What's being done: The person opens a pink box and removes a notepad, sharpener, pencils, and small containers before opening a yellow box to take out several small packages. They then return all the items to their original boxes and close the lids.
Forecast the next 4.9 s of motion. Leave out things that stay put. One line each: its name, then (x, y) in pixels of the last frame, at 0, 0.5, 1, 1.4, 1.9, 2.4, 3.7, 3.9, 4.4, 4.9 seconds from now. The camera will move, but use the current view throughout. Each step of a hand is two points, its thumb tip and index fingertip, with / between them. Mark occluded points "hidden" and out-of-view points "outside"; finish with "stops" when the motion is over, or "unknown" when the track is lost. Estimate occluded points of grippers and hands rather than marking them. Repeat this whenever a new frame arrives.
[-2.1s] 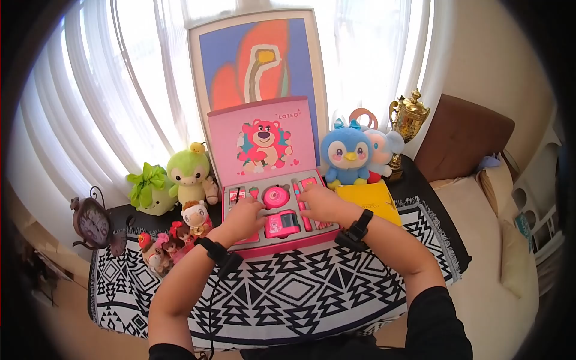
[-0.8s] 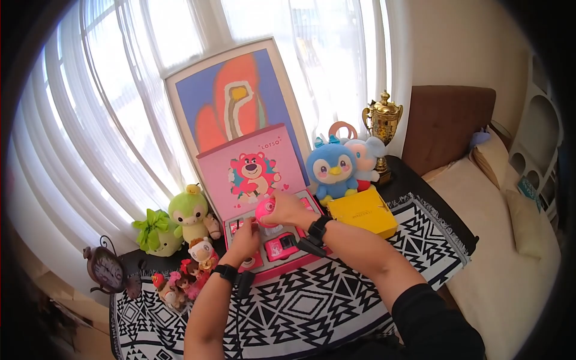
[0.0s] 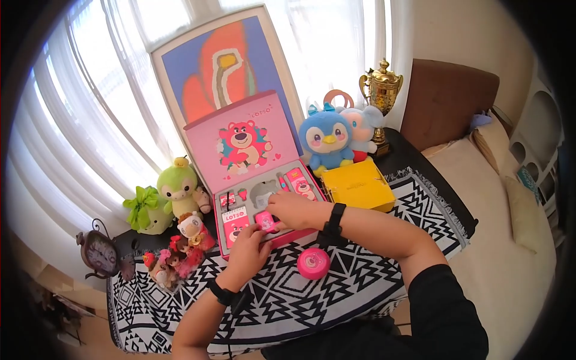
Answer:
round pink mini desk vacuum: (313, 264) (313, 264) (312, 262) (295, 272) (282, 283) (283, 283) (274, 292) stops
pink pencil sharpener: (270, 220) (269, 220) (341, 233) (348, 252) (349, 252) (349, 252) (349, 252) (349, 252) (349, 252) (345, 255)
pink pen-shaped electric eraser: (284, 183) (284, 183) (284, 183) (284, 183) (284, 183) (255, 206) (306, 280) (309, 281) stops
pink Lotso pencil carton: (301, 186) (301, 186) (301, 186) (301, 186) (301, 186) (301, 186) (299, 189) (301, 190) (287, 188) (294, 254)
left hand: (270, 244)/(265, 233) (266, 244)/(262, 237) (314, 274)/(302, 246) (302, 287)/(295, 256) (292, 269)/(273, 239) (294, 271)/(274, 238) (312, 294)/(317, 276) (308, 296)/(315, 280) (296, 271)/(294, 239) (273, 263)/(277, 246)
right hand: (277, 230)/(275, 213) (276, 227)/(274, 211) (350, 246)/(334, 220) (339, 250)/(329, 226) (304, 219)/(299, 202) (297, 212)/(288, 203) (305, 196)/(308, 190) (306, 196)/(307, 192) (292, 197)/(296, 190) (345, 260)/(335, 244)

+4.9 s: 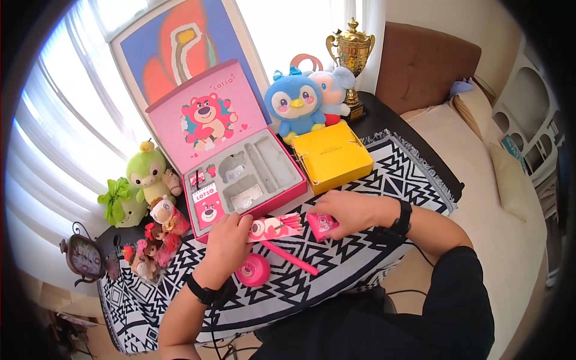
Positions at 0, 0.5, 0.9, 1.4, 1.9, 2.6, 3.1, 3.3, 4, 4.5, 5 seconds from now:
pink pencil sharpener: (324, 225) (340, 229) stops
pink Lotso pencil carton: (268, 229) (273, 215) (272, 208) (261, 205) (236, 211) (264, 223) (254, 228) stops
bunch of pink pencils: hidden hidden (300, 207) (302, 204) (304, 201) (311, 215) (342, 203) stops
yellow cardboard box: (331, 156) (331, 156) (331, 156) (331, 156) (331, 156) (331, 156) (331, 156) (333, 156) (351, 158) stops
left hand: (247, 240)/(250, 221) (248, 217)/(254, 198) (247, 202)/(253, 190) (239, 204)/(243, 190) (212, 216)/(213, 204) (245, 240)/(243, 217) (302, 209)/(294, 196) (314, 179)/(307, 184) (313, 176)/(311, 183) (338, 194)/(340, 178) (335, 192)/(340, 179)
right hand: (324, 230)/(311, 213) (307, 215)/(302, 196) (296, 220)/(296, 222) (306, 214)/(308, 218) (327, 206)/(333, 205) (328, 210)/(333, 205) (364, 142)/(371, 147) (355, 143)/(361, 147) (391, 143)/(394, 145) (381, 155)/(386, 153) (376, 150)/(386, 148)

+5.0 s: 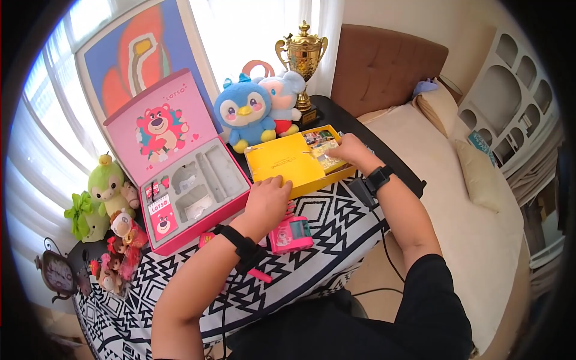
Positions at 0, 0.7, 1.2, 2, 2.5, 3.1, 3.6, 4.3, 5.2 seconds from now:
flat pale yellow patterned packet: (329, 157) (335, 212) stops
small orange-yellow package: (320, 144) (320, 144) (320, 144) (317, 142) (340, 160) (319, 188) stops
small dark multicolored package: (318, 137) (318, 137) (318, 137) (318, 137) (318, 137) (318, 137) (309, 137) (311, 132) (355, 191)
right hand: (327, 154)/(338, 151) (344, 199)/(341, 194) (327, 151)/(326, 148) (332, 143)/(328, 138) (355, 167)/(353, 158) (328, 168)/(329, 168) (317, 143)/(315, 138) (321, 137)/(319, 127) (356, 183)/(371, 181)

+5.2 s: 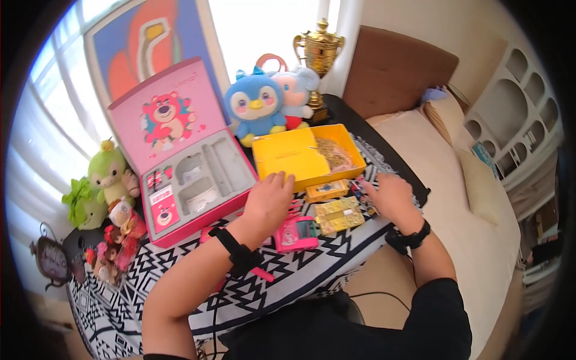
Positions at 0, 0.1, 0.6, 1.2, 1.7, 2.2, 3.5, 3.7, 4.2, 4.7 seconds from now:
Lotso spiral notepad: (164, 209) (164, 209) (164, 209) (167, 210) (166, 212) (149, 215) (195, 306) stops
small strawberry eraser: (168, 172) (168, 172) (168, 172) (168, 172) (168, 172) (168, 172) hidden hidden (187, 196) (220, 215)
small clear eraser-refill case: (154, 178) (154, 178) (154, 178) (154, 178) (154, 178) hidden (154, 179) (155, 179) (152, 177) (145, 168)
left hand: (280, 196)/(286, 181) (267, 205)/(275, 189) (154, 202)/(150, 199) (170, 202)/(154, 195) (170, 194)/(154, 188) (136, 193)/(136, 198) (155, 193)/(152, 184) (155, 189)/(154, 179) (154, 188)/(159, 178) (147, 177)/(148, 170)
right hand: (365, 186)/(380, 185) (356, 183)/(368, 179) (233, 199)/(235, 190) (214, 218)/(213, 211) (213, 218)/(213, 212) (218, 219)/(216, 213) (169, 170)/(169, 170) (172, 174)/(172, 172) (195, 193)/(198, 190) (234, 217)/(233, 213)

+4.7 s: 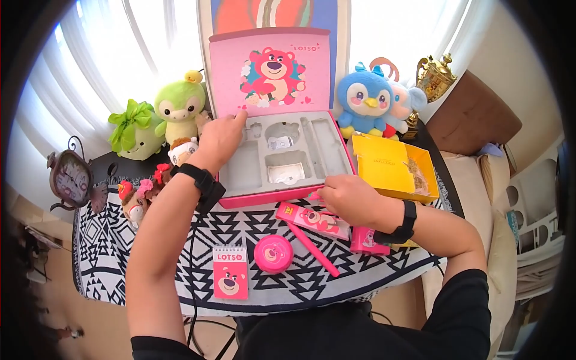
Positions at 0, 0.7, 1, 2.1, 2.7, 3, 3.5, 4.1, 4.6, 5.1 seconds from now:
pink Lotso pencil carton: (312, 220) (299, 215) (305, 201) (368, 205) stops
bunch of pink pencils: (334, 208) (334, 208) (334, 208) (331, 219) (328, 212) stops
small clear eraser-refill case: (239, 117) (258, 224) (264, 223) (266, 227) (271, 238) (267, 227) stops
left hand: (235, 127)/(238, 120) (247, 242)/(260, 225) (248, 245)/(266, 222) (256, 240)/(261, 213) (270, 256)/(268, 241) (269, 249)/(263, 241) (254, 249)/(245, 245) (264, 245)/(259, 227) (263, 239)/(261, 231) (266, 238)/(263, 228)
right hand: (329, 203)/(328, 199) (311, 230)/(306, 211) (323, 211)/(320, 203) (341, 231)/(343, 223) (311, 237)/(307, 223) (274, 232)/(274, 230) (276, 234)/(273, 217) (289, 232)/(268, 211) (283, 228)/(280, 227) (278, 229)/(274, 227)

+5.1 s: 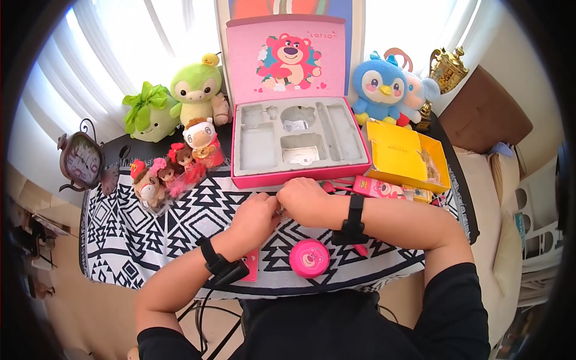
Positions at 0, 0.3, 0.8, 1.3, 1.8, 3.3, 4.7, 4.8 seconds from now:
small clear eraser-refill case: (281, 210) (279, 211) (279, 208) (279, 205) (279, 205) (280, 200) (282, 195) (282, 195)
left hand: (279, 219)/(276, 209) (277, 219)/(276, 211) (275, 215)/(273, 211) (283, 238)/(281, 234) (275, 229)/(278, 222) (274, 204)/(276, 200) (278, 220)/(280, 215) (276, 219)/(278, 214)
right hand: (292, 210)/(287, 208) (288, 212)/(284, 208) (284, 209)/(281, 206) (295, 225)/(291, 221) (300, 226)/(293, 220) (292, 206)/(294, 199) (319, 208)/(310, 192) (319, 207)/(310, 191)

